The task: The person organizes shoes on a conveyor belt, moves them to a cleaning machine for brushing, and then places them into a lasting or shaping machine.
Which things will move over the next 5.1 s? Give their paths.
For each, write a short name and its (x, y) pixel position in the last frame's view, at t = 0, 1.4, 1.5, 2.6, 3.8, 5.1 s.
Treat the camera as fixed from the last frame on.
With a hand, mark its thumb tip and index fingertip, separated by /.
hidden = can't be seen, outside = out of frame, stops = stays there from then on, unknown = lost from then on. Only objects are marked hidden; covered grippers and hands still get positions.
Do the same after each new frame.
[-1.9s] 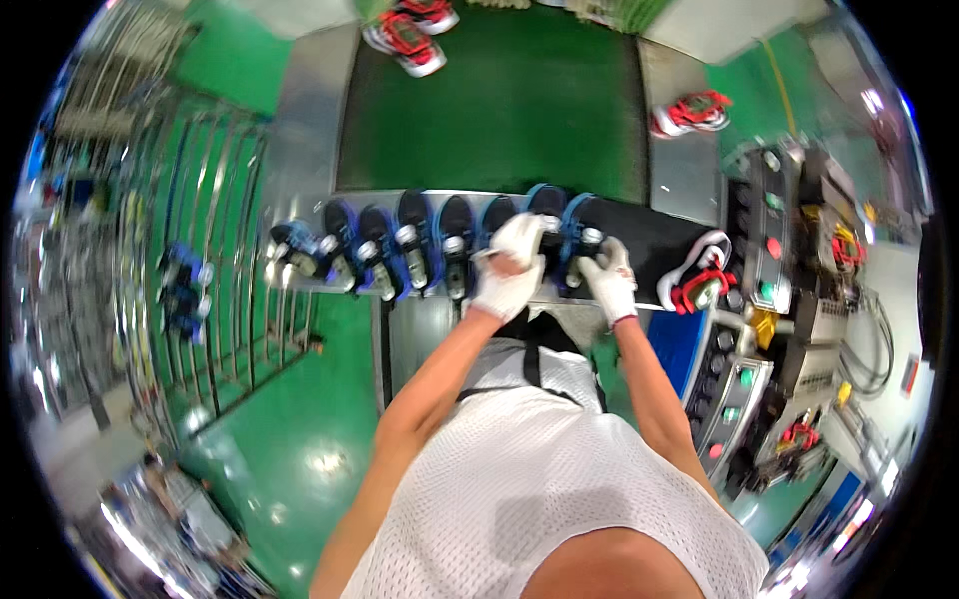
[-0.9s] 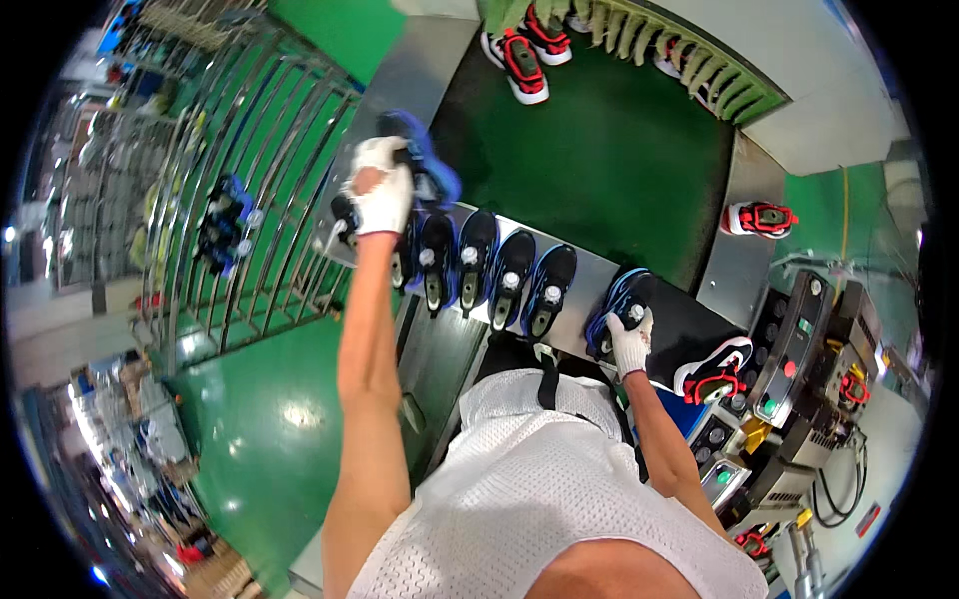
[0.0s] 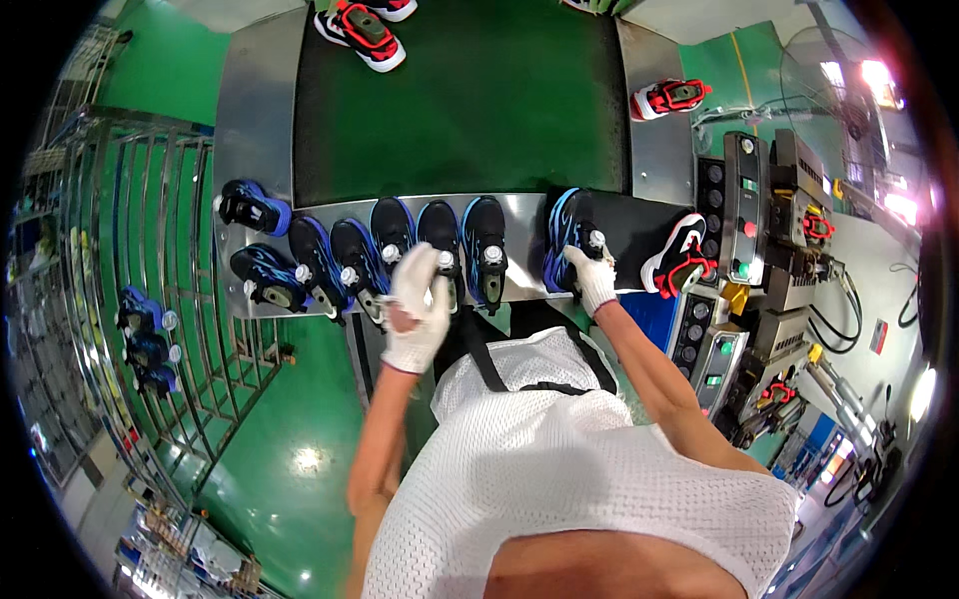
black and blue sneaker: (569, 240) (556, 268) (543, 281) (488, 592) outside hidden
black and blue sneaker: (484, 252) (534, 337) (528, 361) outside outside outside
black and blue sneaker: (439, 247) (484, 337) (481, 362) (552, 595) (550, 568) (575, 569)
left hand: (437, 278)/(429, 251) (553, 343)/(523, 348) (554, 370)/(525, 379) (545, 596)/(549, 588) (541, 579)/(543, 579) (567, 586)/(576, 591)
right hand: (567, 251)/(584, 241) (573, 266)/(582, 261) (560, 282)/(566, 270) (490, 582)/(480, 577) (533, 582)/(500, 596) (535, 596)/outside

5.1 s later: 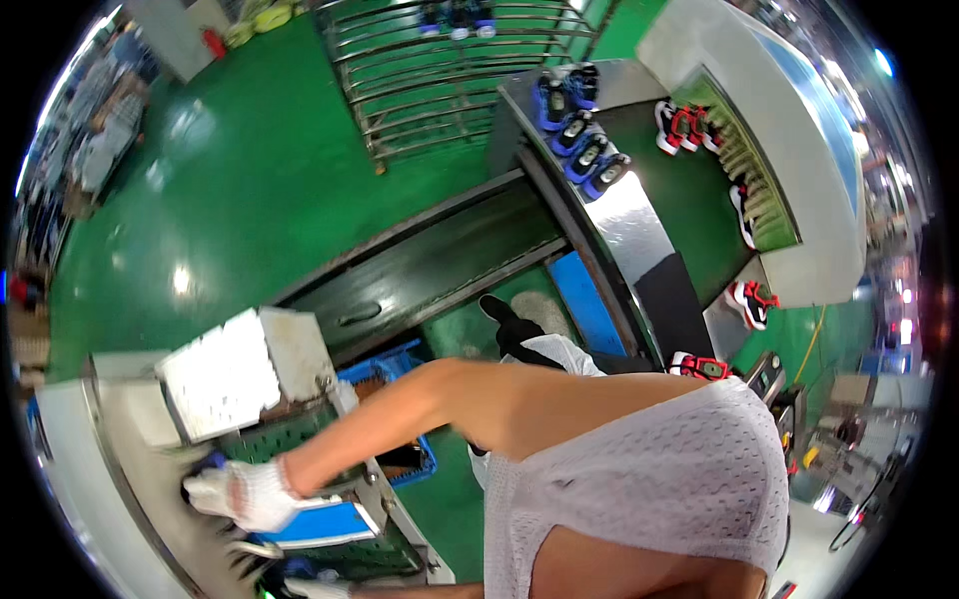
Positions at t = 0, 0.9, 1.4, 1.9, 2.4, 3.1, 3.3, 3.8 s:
black and blue sneaker: (292, 575) hidden hidden hidden hidden (296, 598) (296, 598) hidden
black and blue sneaker: (605, 175) (621, 200) (628, 216) (634, 219) (587, 191) (242, 387) (241, 404) (241, 404)
black and blue sneaker: (586, 157) (586, 157) (604, 154) (618, 192) (604, 239) (397, 524) (367, 517) (333, 528)
black and blue sneaker: (572, 133) (572, 133) (604, 119) (611, 150) (567, 207) (366, 583) (349, 570) (324, 560)
left hand: (272, 575)/(267, 594) (596, 170)/(582, 141) (605, 164)/(589, 153) (610, 192)/(594, 190) (591, 276)/(571, 269) (410, 550)/(405, 547) (357, 543)/(361, 546) (352, 562)/(341, 559)
right hand: (255, 521)/(220, 508) (614, 208)/(632, 208) (620, 229)/(640, 224) (629, 226)/(644, 226) (601, 226)/(610, 222) (247, 405)/(235, 370) (302, 474)/(246, 428) (369, 526)/(312, 513)

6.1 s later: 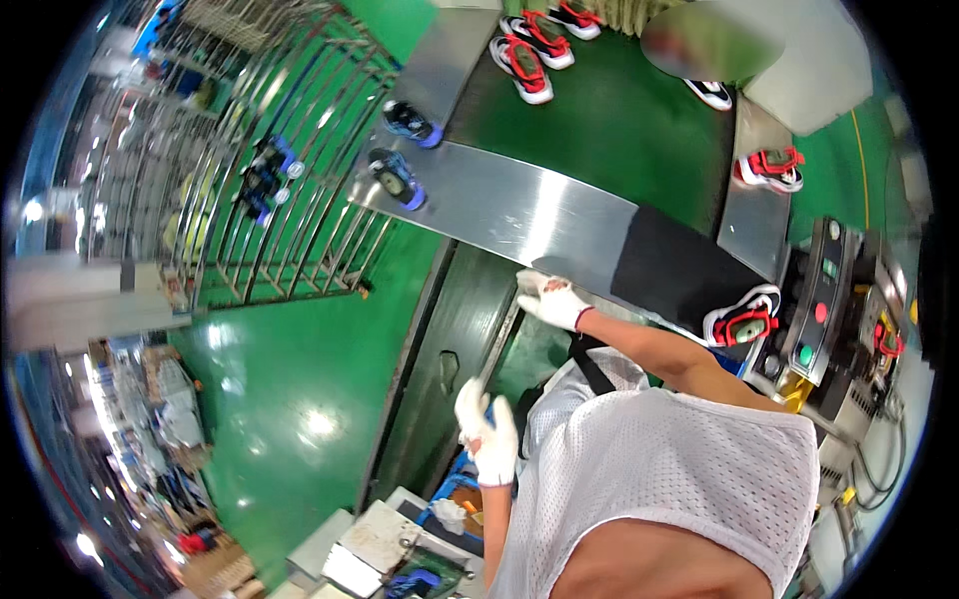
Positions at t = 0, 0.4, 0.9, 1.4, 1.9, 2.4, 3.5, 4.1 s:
black, white and red sneaker: (521, 69) (521, 69) (521, 69) (521, 69) (518, 75) (563, 98) (700, 581) (779, 553)
black, white and red sneaker: hidden (796, 521) (796, 521) (796, 521) (796, 521) (796, 521) (801, 516) (796, 473)
left hand: (495, 404)/(474, 387) (520, 344)/(514, 322) (549, 335)/(548, 316) (572, 263)/(564, 245) (518, 67)/(493, 51) (555, 87)/(551, 85) (782, 528)/(815, 512) (819, 451)/(829, 434)
right hand: (520, 303)/(520, 279) (607, 290)/(616, 271) (632, 303)/(638, 292) (690, 301)/(693, 293) (679, 392)/(685, 396) (664, 271)/(679, 265) (668, 586)/(666, 585) (762, 569)/(763, 570)

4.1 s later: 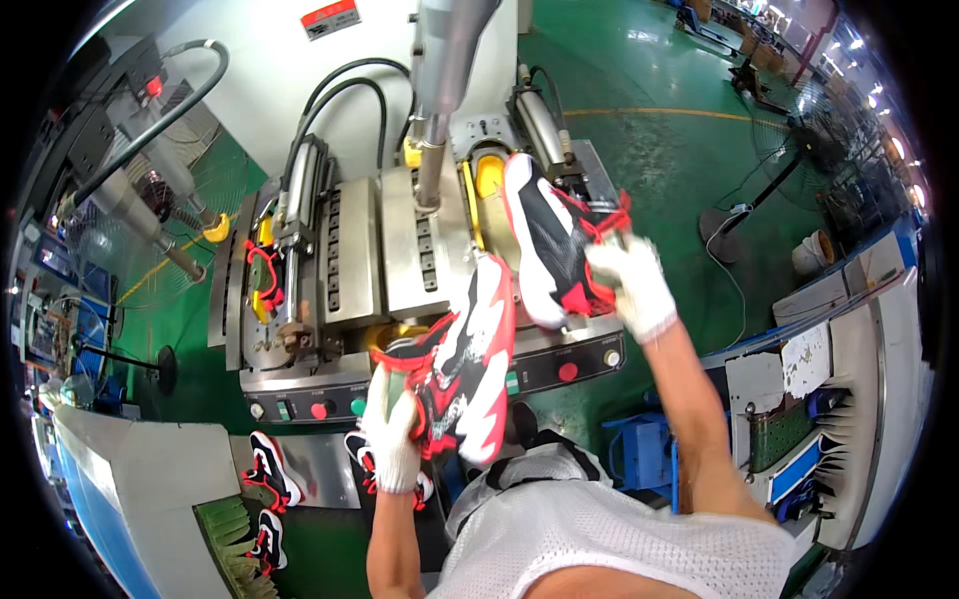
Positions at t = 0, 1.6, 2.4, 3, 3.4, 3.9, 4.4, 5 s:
black, white and red sneaker: (557, 243) (532, 177) stops
black, white and red sneaker: (457, 359) (375, 494) stops
black, white and red sneaker: hidden (273, 531) (316, 545) (372, 320) (416, 330) (274, 295) (306, 248) (260, 286)
black, white and red sneaker: (265, 276) (265, 276) (265, 276) (265, 276) (290, 256) (214, 382) (365, 567) (374, 536)
left hand: (409, 398)/(389, 362) (280, 536)/(262, 532) (283, 571)/(286, 537) (273, 279)/(242, 261) (284, 234)/(267, 237) (203, 409)/(190, 405) (356, 580)/(348, 587) (401, 535)/(385, 549)
right hand: (593, 252)/(592, 232) (555, 449)/(547, 407) (359, 547)/(346, 529) (425, 378)/(407, 330) (461, 400)/(458, 345) (299, 288)/(298, 277) (286, 244)/(298, 236) (307, 365)/(282, 320)

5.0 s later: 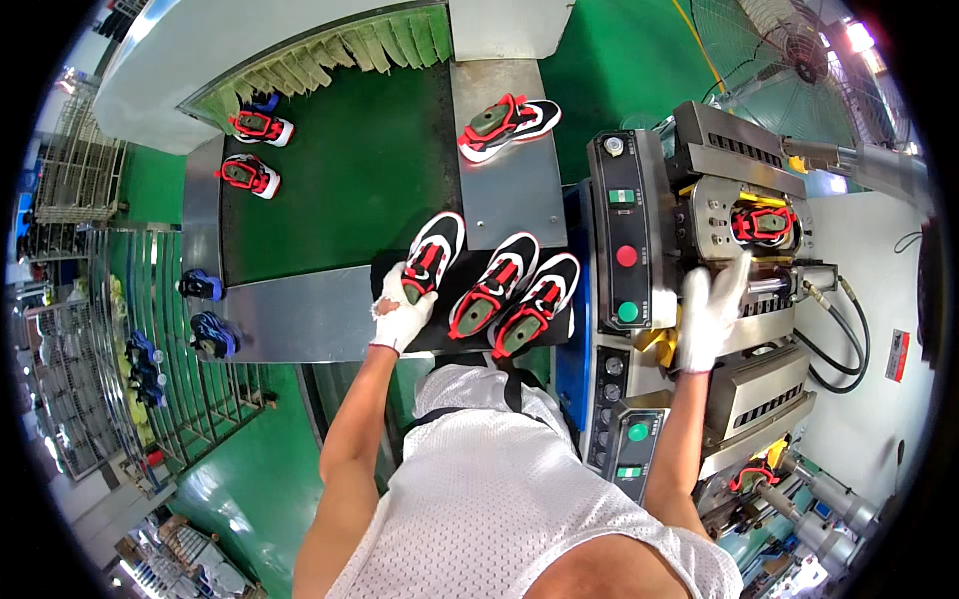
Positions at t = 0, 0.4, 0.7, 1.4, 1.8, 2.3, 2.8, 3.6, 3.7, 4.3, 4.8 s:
black, white and red sneaker: (493, 285) (493, 285) (501, 285) (463, 544) outside outside hidden hidden hidden outside outside
black, white and red sneaker: (429, 261) (436, 256) (397, 257) (463, 455) outside outside outside stops
black, white and red sneaker: (249, 175) (249, 175) (249, 175) (249, 175) (249, 175) (249, 175) (249, 175) (197, 209) (208, 208) (477, 451) (577, 568)
left hand: (434, 298)/(407, 270) (432, 290)/(414, 265) (374, 260)/(357, 246) (418, 427)/(446, 378) outside outside (307, 259)/(308, 244) (189, 201)/(193, 201) (202, 202)/(206, 200) (519, 494)/(580, 533) (705, 442)/(740, 387)
right hand: (700, 273)/(744, 254) (564, 308)/(613, 275) (486, 305)/(526, 296) (426, 547)/(458, 539) outside outside (531, 487)/(550, 489) (499, 333)/(528, 317) (442, 292)/(471, 271) (465, 506)/(532, 478) (523, 585)/(553, 570)

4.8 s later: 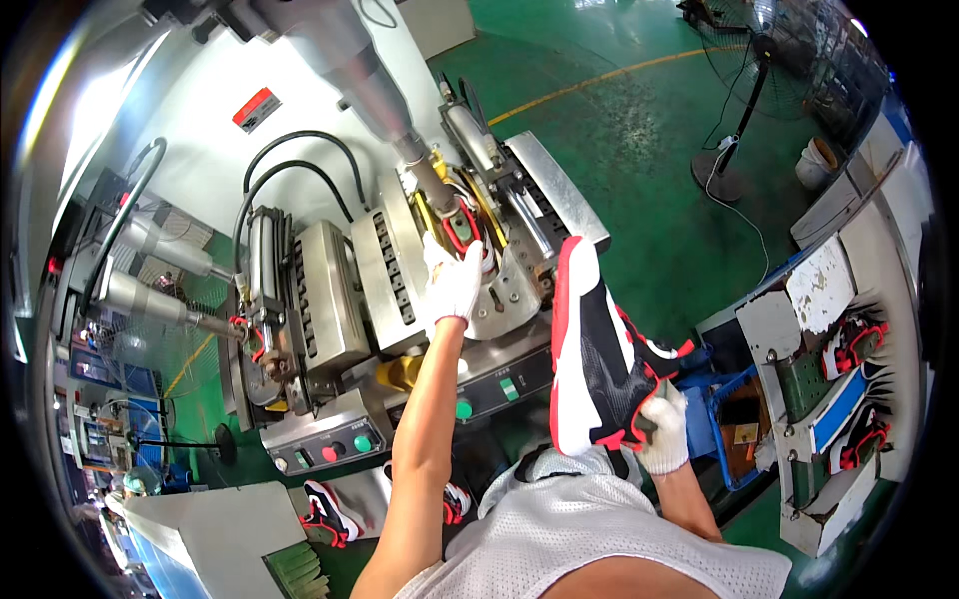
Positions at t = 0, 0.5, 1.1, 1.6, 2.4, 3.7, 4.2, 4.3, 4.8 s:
black, white and red sneaker: (457, 222) (446, 230) (409, 505) (415, 525) (408, 517) stops
black, white and red sneaker: (607, 352) (605, 329) (466, 209) (471, 184) (451, 193) stops
black, white and red sneaker: hidden hidden hidden hidden hidden (385, 576) (391, 565) (374, 568) (360, 400)
left hand: (477, 244)/(423, 234) (432, 231)/(412, 233) (404, 553)/(383, 536) (436, 527)/(415, 535) (382, 598)/(369, 596) (393, 582)/(390, 587) outside/(344, 570) (345, 589)/(350, 552) (274, 366)/(250, 363)
right hand: (646, 402)/(637, 363) (654, 380)/(650, 351) (472, 188)/(485, 180) (472, 187)/(468, 163) (576, 390)/(549, 360) (528, 455)/(517, 428) (398, 539)/(401, 535) (403, 561)/(387, 544) (399, 430)/(385, 386)

